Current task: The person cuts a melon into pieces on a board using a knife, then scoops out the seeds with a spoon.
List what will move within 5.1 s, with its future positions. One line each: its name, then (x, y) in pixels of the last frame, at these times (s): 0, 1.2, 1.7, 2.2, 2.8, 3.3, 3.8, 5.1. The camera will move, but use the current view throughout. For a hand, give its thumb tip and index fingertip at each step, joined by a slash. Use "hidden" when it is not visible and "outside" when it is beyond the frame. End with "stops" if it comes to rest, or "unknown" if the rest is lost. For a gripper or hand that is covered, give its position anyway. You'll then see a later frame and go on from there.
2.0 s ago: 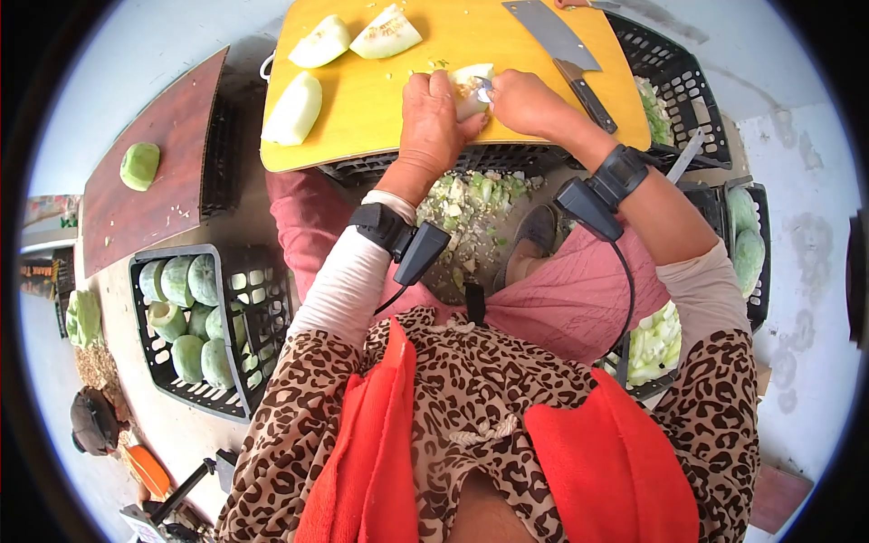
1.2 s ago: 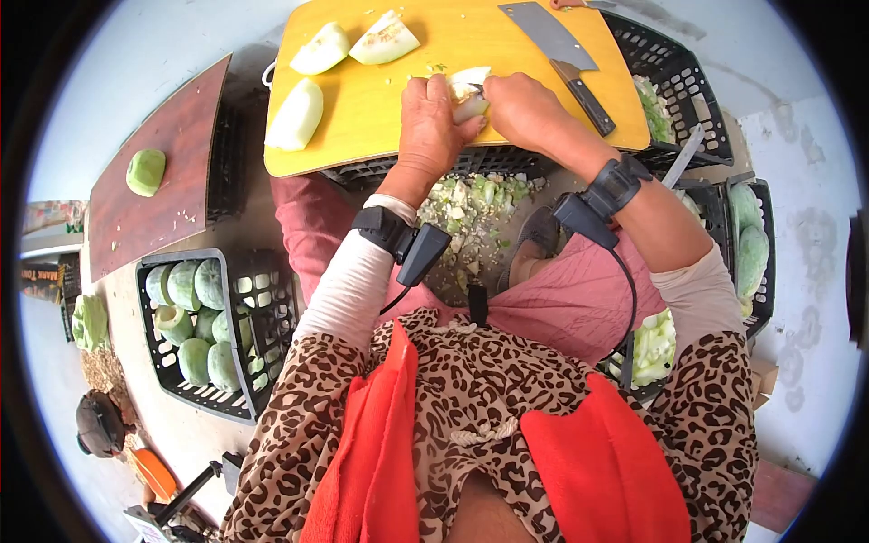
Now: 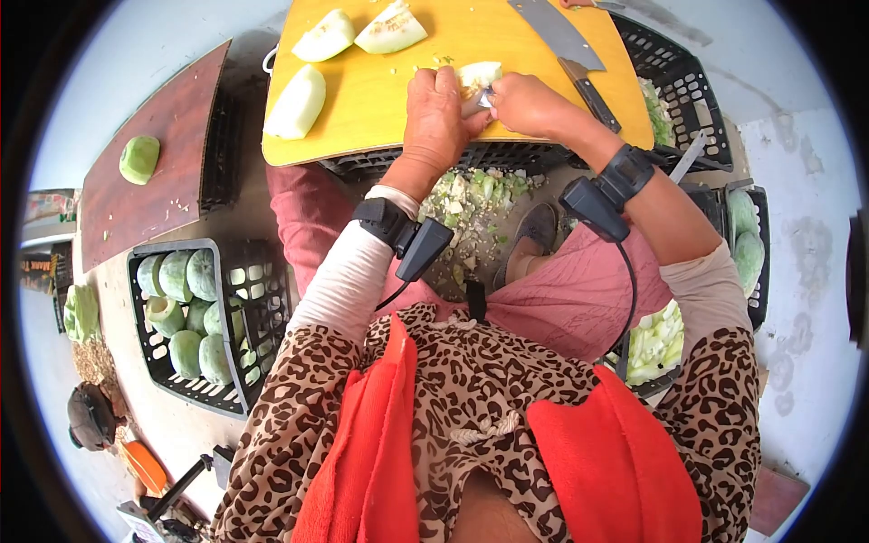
left hand: (486, 117)/(454, 82) (482, 119)/(444, 60) (473, 128)/(433, 75) (471, 127)/(426, 81) (473, 125)/(435, 88) stops
right hand: (492, 103)/(495, 102) (495, 109)/(499, 122) (502, 111)/(507, 121) (508, 92)/(522, 100) (510, 101)/(520, 106) (496, 110)/(508, 120) (488, 121)/(491, 133) (500, 111)/(509, 111)

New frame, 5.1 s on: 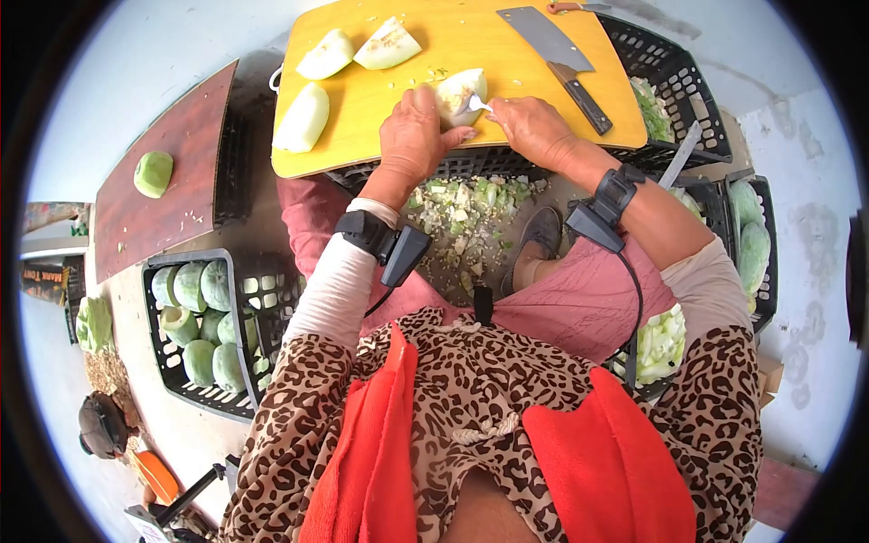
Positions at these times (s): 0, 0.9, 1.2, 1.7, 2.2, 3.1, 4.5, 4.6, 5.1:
metal spoon: (479, 105) (475, 109) (469, 115) (471, 114) (470, 112) (467, 117) (527, 46) (495, 67) (469, 99)
left hand: (469, 133)/(429, 98) (471, 133)/(428, 102) (470, 131)/(429, 100) (470, 130)/(429, 100) (470, 130)/(429, 99) (468, 129)/(428, 102) (467, 128)/(428, 98) (465, 125)/(427, 98) (443, 112)/(426, 97)
right hand: (492, 116)/(501, 116) (482, 119)/(491, 121) (478, 124)/(487, 128) (481, 122)/(486, 124) (479, 122)/(487, 125) (477, 125)/(481, 122) (534, 63)/(533, 77) (508, 81)/(513, 95) (484, 110)/(499, 114)

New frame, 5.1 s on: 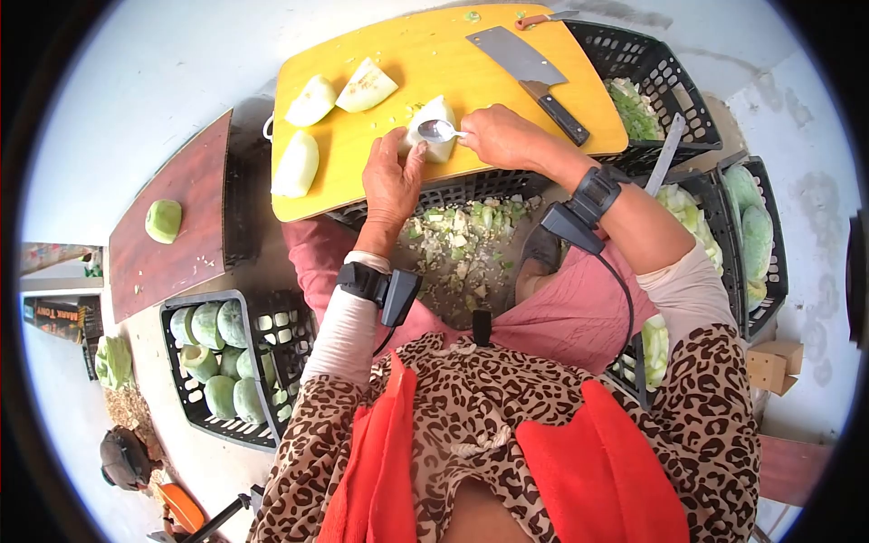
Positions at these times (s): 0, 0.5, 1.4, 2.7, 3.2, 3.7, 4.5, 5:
metal spoon: (444, 132) (451, 125) (451, 123) (468, 71) (460, 62) (465, 77) (471, 90) (465, 95)
peeled melon wedge: (430, 130) (428, 133) (428, 128) (465, 69) (451, 36) stops
peeled melon wedge: (365, 87) (365, 87) (365, 87) (365, 87) (379, 78) (414, 92) (437, 112) (411, 115)
left hand: (422, 147)/(404, 135) (399, 151)/(394, 136) (451, 171)/(440, 139) (458, 92)/(450, 64) (391, 78)/(358, 64) (432, 110)/(401, 75) (423, 126)/(416, 110) (390, 116)/(368, 104)
right hand: (459, 140)/(475, 141) (467, 131)/(485, 134) (469, 131)/(485, 132) (488, 85)/(499, 91) (480, 78)/(494, 85) (482, 90)/(499, 95) (490, 102)/(505, 104) (485, 107)/(499, 110)

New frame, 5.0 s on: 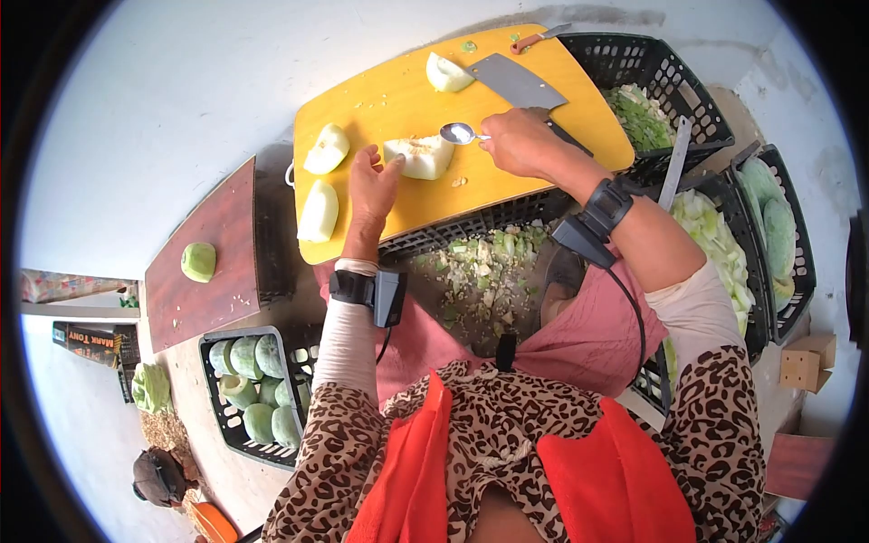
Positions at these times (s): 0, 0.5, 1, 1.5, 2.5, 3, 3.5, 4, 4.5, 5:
metal spoon: (464, 134) (470, 133) (471, 132) (474, 133) (465, 153) (467, 143) (448, 135) (445, 137) (437, 141) (438, 143)
peeled melon wedge: (420, 156) (424, 160) (439, 148) (448, 147) (379, 188) (429, 175) stops
left hand: (399, 160)/(378, 149) (419, 166)/(387, 144) (441, 158)/(399, 124) (455, 166)/(420, 119) (376, 188)/(346, 169) (426, 184)/(401, 147) (463, 192)/(394, 159) (449, 195)/(398, 169) stops
right hand: (485, 144)/(499, 145) (492, 145)/(499, 143) (496, 144)/(501, 141) (504, 143)/(506, 142) (497, 160)/(496, 158) (499, 151)/(498, 151) (480, 143)/(483, 145) (483, 148)/(478, 144) (470, 149)/(465, 144) (471, 152)/(463, 144)

